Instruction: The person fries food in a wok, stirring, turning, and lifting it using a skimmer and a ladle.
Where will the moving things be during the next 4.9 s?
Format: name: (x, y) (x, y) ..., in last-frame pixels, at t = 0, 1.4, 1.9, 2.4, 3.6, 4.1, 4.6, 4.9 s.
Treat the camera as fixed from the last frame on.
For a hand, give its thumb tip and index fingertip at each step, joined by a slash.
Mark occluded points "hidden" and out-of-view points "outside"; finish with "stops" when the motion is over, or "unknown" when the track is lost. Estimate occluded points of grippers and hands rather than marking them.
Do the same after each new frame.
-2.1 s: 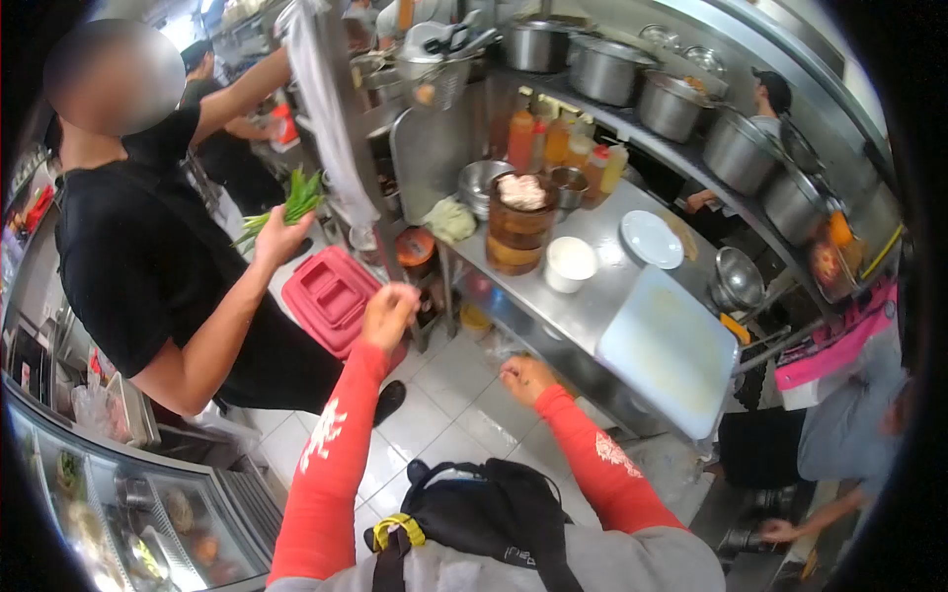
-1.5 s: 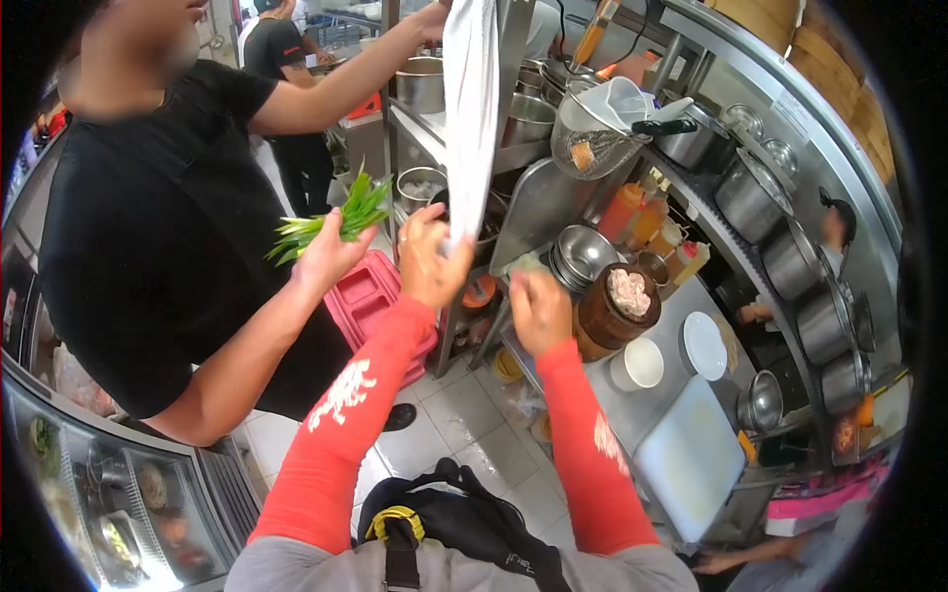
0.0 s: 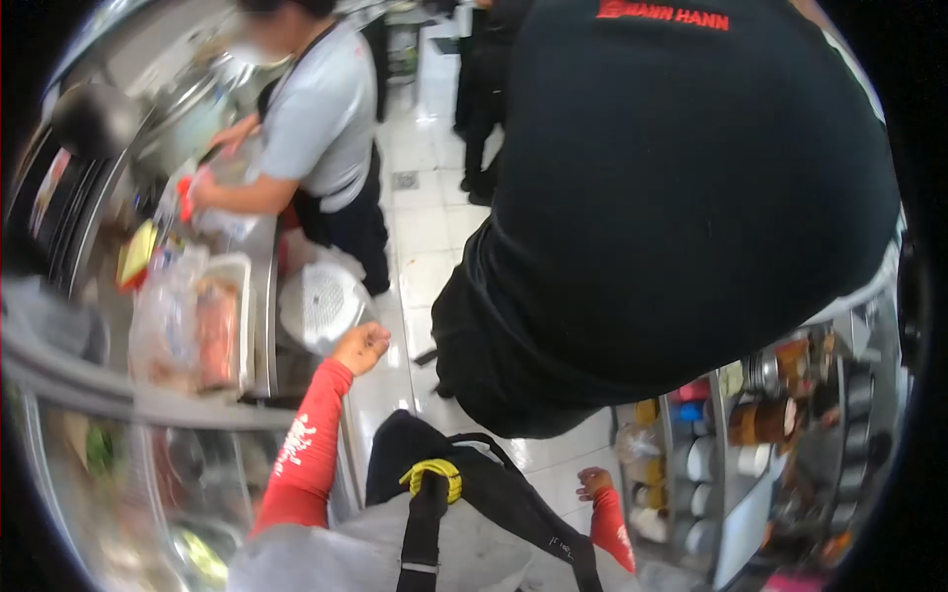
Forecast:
left hand: (380, 345)/(381, 337) (476, 241)/(476, 240) (556, 176)/(560, 179) (647, 173)/(650, 176) (749, 206)/(749, 209) (795, 223)/(797, 226) (799, 211)/(801, 210) (792, 209)/(791, 207)
right hand: (579, 475)/(579, 474) (435, 383)/(437, 390) (472, 301)/(465, 313) (644, 206)/(647, 211) (775, 221)/(775, 225) (778, 252)/(778, 258) (768, 285)/(768, 289) (788, 241)/(785, 242)

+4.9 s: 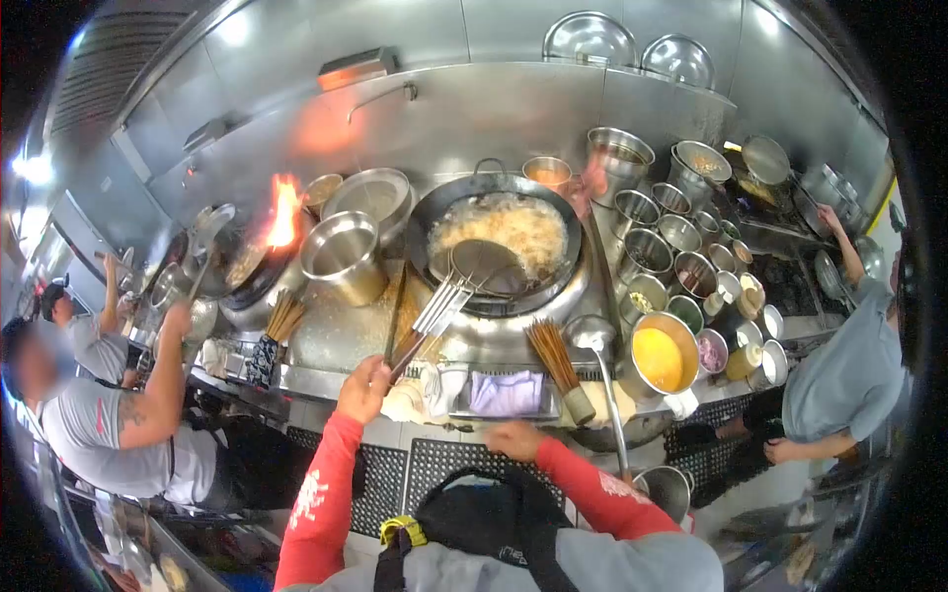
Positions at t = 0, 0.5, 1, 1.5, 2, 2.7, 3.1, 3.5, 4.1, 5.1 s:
flat fine-mesh skimmer with metal handle: (486, 272) (493, 266) (533, 218) (553, 222) (524, 212) (502, 237) (479, 220) (529, 203) (483, 225) (463, 200)
left hand: (385, 372)/(379, 356) (404, 373)/(404, 353) (383, 362)/(391, 322) (402, 377)/(400, 336) (409, 382)/(406, 339) (409, 382)/(407, 340) (409, 382)/(407, 338) (408, 381)/(406, 341) (400, 377)/(403, 338) (395, 377)/(396, 344)
right hand: (488, 441)/(485, 435) (446, 340)/(460, 336) (561, 294)/(566, 293) (588, 270)/(594, 275) (563, 279)/(563, 281) (557, 286)/(557, 282) (539, 260)/(536, 256) (577, 246)/(570, 245) (560, 269)/(548, 263) (516, 240)/(516, 236)

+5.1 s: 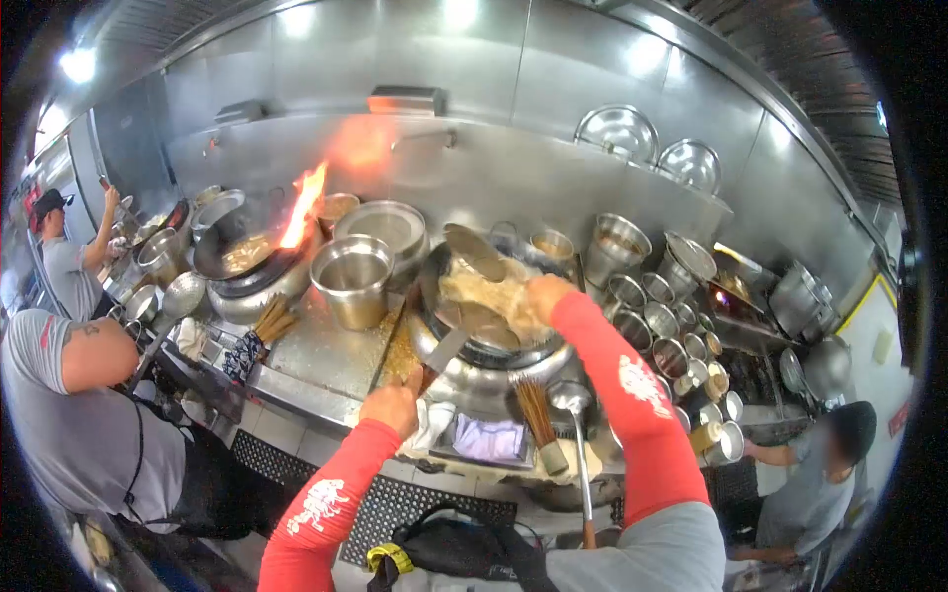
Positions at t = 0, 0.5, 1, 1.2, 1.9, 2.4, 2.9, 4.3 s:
large mesh skimmer with wooden handle: (477, 329) (467, 327) (469, 323) (470, 321) (474, 324) (475, 329) (475, 329) (441, 274)
flat fine-mesh skimmer with metal handle: (478, 255) (553, 293) (536, 287) (522, 281) (537, 259) (495, 267) (370, 243) (354, 264)
long steel ladle with wooden grip: (581, 451) (581, 451) (581, 451) (581, 451) (581, 451) (581, 451) (578, 445) (555, 347)
left hand: (408, 401)/(414, 371) (407, 399)/(419, 365) (411, 402)/(423, 370) (410, 404)/(421, 371) (422, 408)/(424, 371) (486, 338)/(483, 324) (341, 296)/(346, 292) (435, 326)/(435, 329)
right hand: (538, 301)/(537, 298) (585, 338)/(582, 337) (572, 349)/(568, 344) (564, 345)/(557, 329) (568, 333)/(563, 329) (553, 389)/(560, 370) (579, 519)/(595, 495) (573, 458)/(581, 425)

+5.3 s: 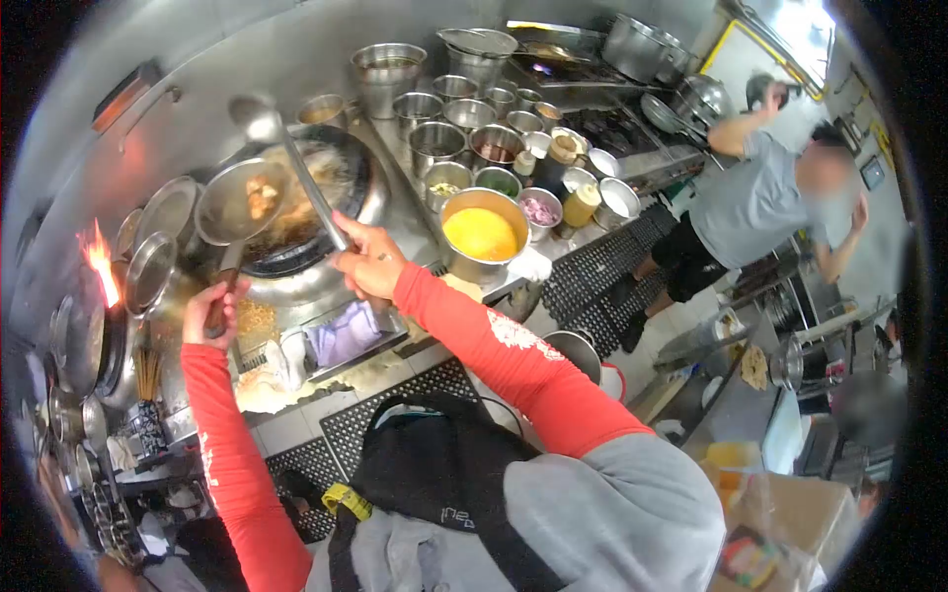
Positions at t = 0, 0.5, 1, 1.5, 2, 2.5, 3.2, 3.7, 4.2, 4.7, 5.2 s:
large mesh skimmer with wooden handle: (241, 212) (247, 207) (286, 180) (203, 190) (235, 193) (246, 201) (255, 200) (247, 199) (227, 200) (229, 199) (219, 204)
long steel ladle with wooden grip: (296, 163) (277, 221) (325, 177) (331, 155) (286, 177) (285, 140) (253, 164) (278, 171) (315, 179) (424, 211) (420, 201)
left hand: (222, 283)/(235, 279) (227, 289)/(241, 286) (270, 258)/(266, 252) (209, 265)/(207, 256) (243, 240)/(248, 240) (227, 251)/(233, 250) (239, 264)/(256, 264) (233, 267)/(246, 264) (214, 263)/(224, 261) (218, 277)/(216, 268) (202, 298)/(201, 283)
right hand: (338, 266)/(337, 221) (363, 304)/(342, 260) (392, 275)/(384, 236) (353, 230)/(355, 198) (288, 211)/(289, 203) (301, 241)/(310, 203) (319, 269)/(307, 230) (326, 242)/(316, 203) (362, 271)/(359, 234) (471, 328)/(472, 291) (452, 340)/(457, 304)

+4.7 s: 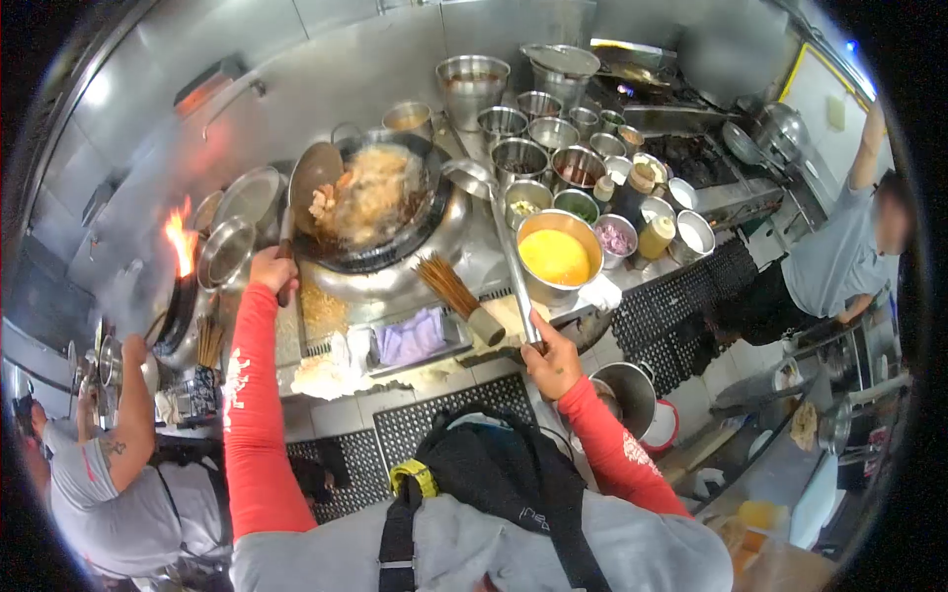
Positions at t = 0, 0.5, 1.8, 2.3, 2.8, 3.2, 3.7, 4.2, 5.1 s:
large mesh skimmer with wooden handle: (311, 195) (300, 200) (277, 307) (300, 321) stops
flat fine-mesh skimmer with metal handle: (225, 255) (225, 255) (225, 255) (225, 255) (225, 255) (224, 251) (264, 216) (291, 183) (336, 187)
long steel ladle with wooden grip: (501, 229) (498, 219) (489, 317) (486, 318) (492, 306) (504, 318) (504, 318) (504, 318) (502, 305)
left hand: (293, 268)/(292, 260) (276, 286)/(276, 271) (291, 429)/(297, 405) (312, 409)/(322, 402) (180, 305)/(205, 303) (210, 293)/(213, 287) (245, 315)/(246, 296) (262, 255)/(262, 238) (298, 245)/(302, 237)
right hand: (530, 350)/(537, 314) (510, 359)/(521, 325) (489, 361)/(483, 342) (475, 378)/(468, 363) (511, 379)/(510, 363) outside outside (558, 341)/(556, 333) (539, 393)/(546, 369)

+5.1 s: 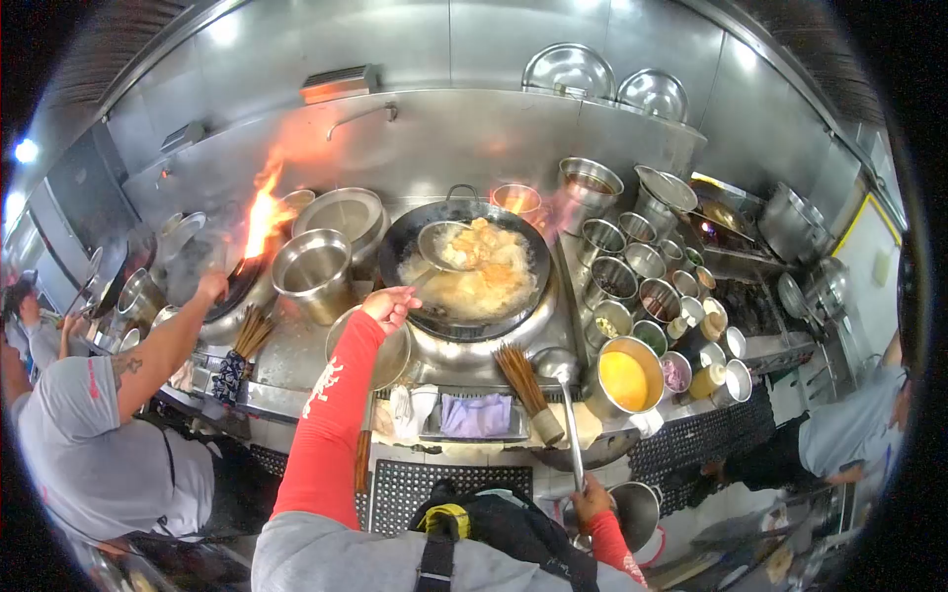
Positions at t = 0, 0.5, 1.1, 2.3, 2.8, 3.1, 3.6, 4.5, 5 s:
flat fine-mesh skimmer with metal handle: (447, 247) (443, 246) (444, 249) (403, 229) (282, 245) (285, 232) (423, 227) (490, 254) (470, 259)
long steel ladle with wooden grip: (569, 411) (580, 333) (491, 289) (487, 273) (333, 260) (388, 236) (539, 285) (545, 267) (539, 282)
left hand: (408, 296)/(413, 288) (408, 318)/(411, 303) (420, 324)/(418, 307) (375, 331)/(372, 307) (276, 329)/(274, 321) (273, 321)/(272, 302) (391, 280)/(400, 267) (452, 300)/(456, 292) (442, 318)/(445, 308)
right hand: (575, 495)/(586, 476) (579, 449)/(589, 423) (502, 321)/(503, 319) (509, 305)/(506, 316) (347, 319)/(353, 292) (405, 325)/(411, 290) (568, 378)/(573, 343) (540, 342)/(554, 314) (546, 380)/(559, 346)

